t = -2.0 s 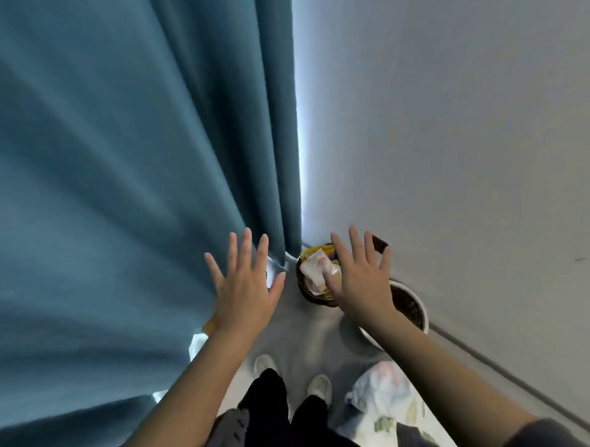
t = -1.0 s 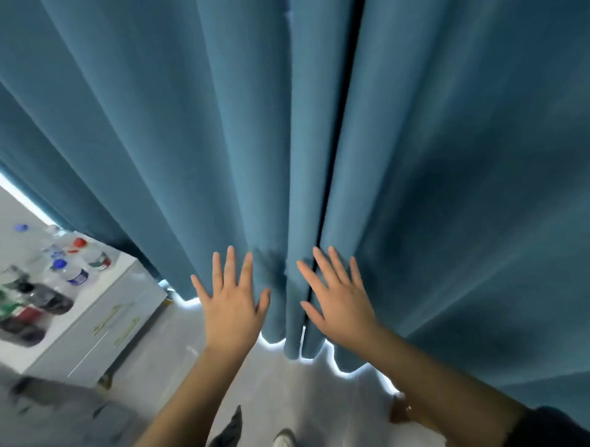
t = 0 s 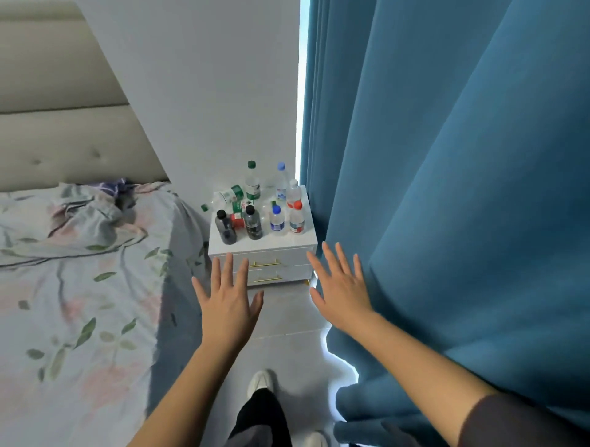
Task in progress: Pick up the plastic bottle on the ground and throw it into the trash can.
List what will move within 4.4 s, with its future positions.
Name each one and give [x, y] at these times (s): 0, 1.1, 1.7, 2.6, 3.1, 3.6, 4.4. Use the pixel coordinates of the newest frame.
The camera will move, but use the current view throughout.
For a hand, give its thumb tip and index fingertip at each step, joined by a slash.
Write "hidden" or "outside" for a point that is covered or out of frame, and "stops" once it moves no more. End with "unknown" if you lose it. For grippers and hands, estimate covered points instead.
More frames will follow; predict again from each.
dark plastic bottle with black cap: [226, 229] [226, 229] [228, 230] [234, 203] [260, 199] [301, 346] outside
dark plastic bottle with black cap: [253, 223] [253, 223] [249, 226] [251, 207] [274, 209] [315, 400] outside
left hand: [260, 290]/[242, 262] [221, 219]/[220, 202] [223, 216]/[225, 212] [227, 187]/[232, 181] [253, 179]/[261, 177] [292, 342]/[308, 338] unknown
right hand: [310, 282]/[310, 246] [254, 213]/[244, 198] [252, 212]/[246, 208] [249, 192]/[251, 186] [265, 190]/[273, 183] [304, 399]/[323, 389] unknown

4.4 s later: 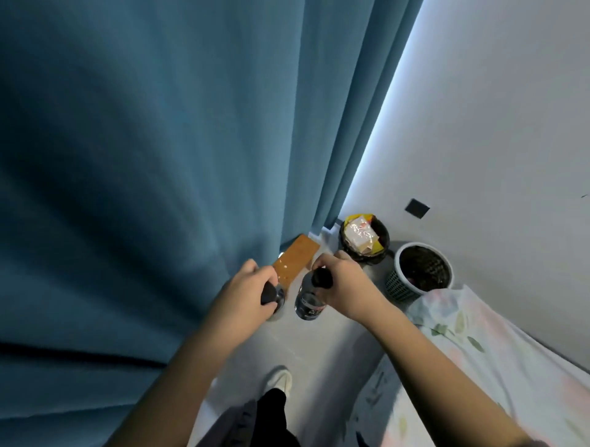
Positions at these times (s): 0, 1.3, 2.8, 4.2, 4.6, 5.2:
dark plastic bottle with black cap: [274, 300] [442, 239] hidden hidden hidden hidden
dark plastic bottle with black cap: [312, 295] [453, 252] hidden hidden hidden hidden
left hand: [273, 301]/[275, 287] [440, 243]/[440, 238] [419, 261]/[421, 254] [342, 149]/[300, 140] [192, 308]/[100, 342] unknown
right hand: [319, 291]/[314, 267] [456, 256]/[459, 252] [432, 266]/[435, 261] [350, 148]/[335, 119] [220, 261]/[171, 221] outside

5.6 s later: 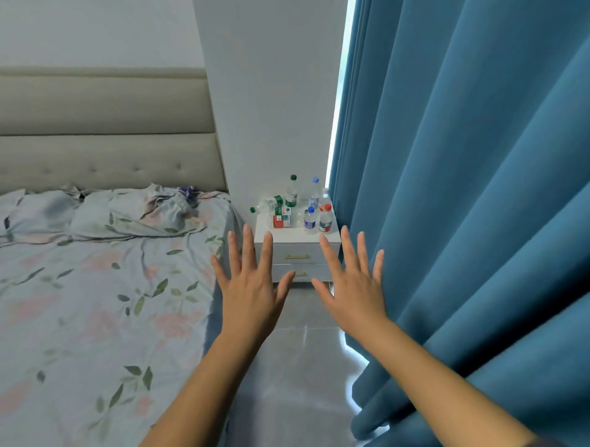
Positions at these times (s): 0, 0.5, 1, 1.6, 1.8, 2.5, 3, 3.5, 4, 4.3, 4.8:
small clear bottle with dark blue cap and label: [310, 219] [310, 219] [310, 219] [310, 219] [310, 219] [310, 219] [313, 220] [308, 192] [318, 165] [327, 165] [345, 219]
small clear bottle with red cap: [325, 218] [325, 218] [325, 218] [325, 218] [325, 218] [325, 218] [324, 218] [329, 198] [339, 171] [347, 172] [362, 247]
left hand: [291, 268]/[265, 235] [282, 221]/[261, 197] [268, 180]/[256, 161] [295, 175]/[285, 161] [304, 184]/[296, 171] [312, 207]/[312, 199] [312, 212]/[314, 208] [310, 182]/[313, 179] [318, 152]/[323, 148] [330, 149]/[336, 147] [347, 202]/[357, 199]
right hand: [312, 277]/[324, 233] [301, 228]/[312, 194] [287, 187]/[298, 161] [316, 182]/[321, 166] [321, 191]/[325, 177] [323, 205]/[322, 201] [327, 205]/[326, 206] [328, 184]/[331, 184] [336, 156]/[341, 152] [345, 156]/[350, 151] [361, 222]/[373, 216]

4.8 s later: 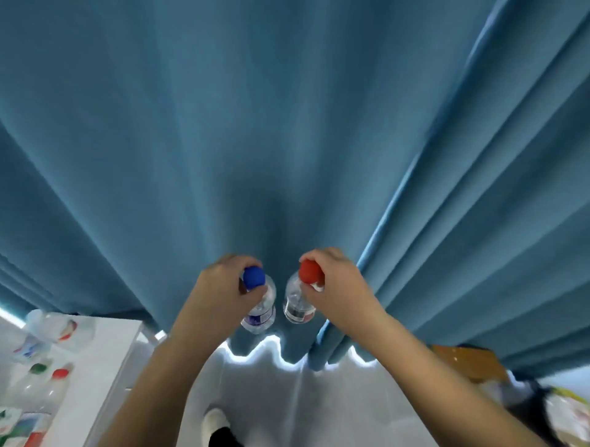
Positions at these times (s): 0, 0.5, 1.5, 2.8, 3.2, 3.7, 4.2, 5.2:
small clear bottle with dark blue cap and label: [257, 300] [446, 320] outside outside outside outside outside outside
small clear bottle with red cap: [301, 295] [502, 349] outside outside outside outside outside hidden
left hand: [258, 286]/[261, 270] [481, 309]/[491, 295] outside outside outside outside outside outside
right hand: [303, 280]/[299, 263] [528, 340]/[527, 317] outside outside outside outside outside outside

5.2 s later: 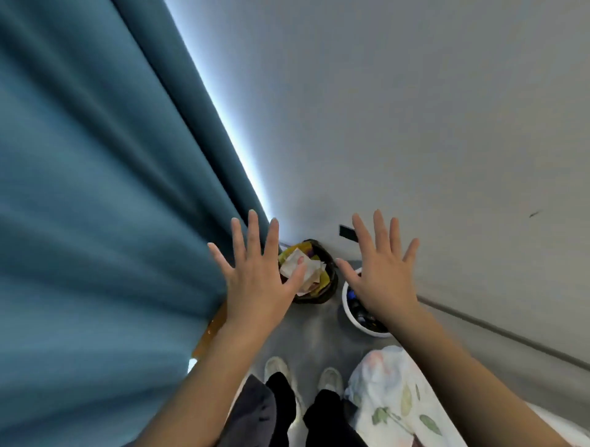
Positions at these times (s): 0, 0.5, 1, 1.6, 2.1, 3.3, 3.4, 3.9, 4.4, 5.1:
left hand: [303, 258]/[272, 218] outside unknown
right hand: [337, 254]/[358, 212] [7, 380]/outside unknown

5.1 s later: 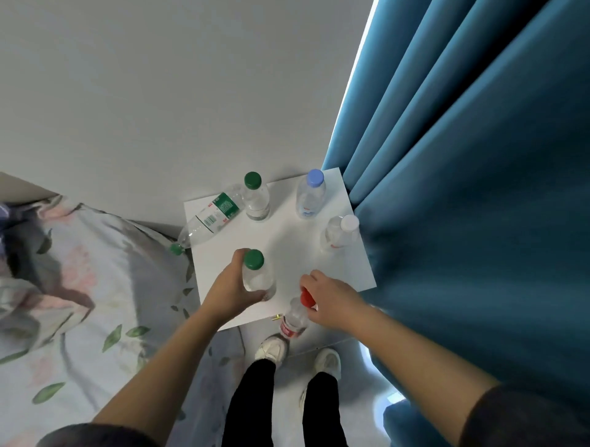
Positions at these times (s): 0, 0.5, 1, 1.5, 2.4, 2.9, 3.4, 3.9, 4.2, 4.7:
clear bottle with green cap and green label: [258, 276] [269, 305] outside hidden hidden hidden hidden outside outside outside
tall clear bottle with red cap and red label: [297, 316] [318, 351] outside hidden hidden hidden hidden outside outside outside
left hand: [267, 294]/[254, 256] [288, 353]/[275, 275] outside unknown
right hand: [306, 306]/[304, 289] [336, 353]/[352, 329] outside unknown

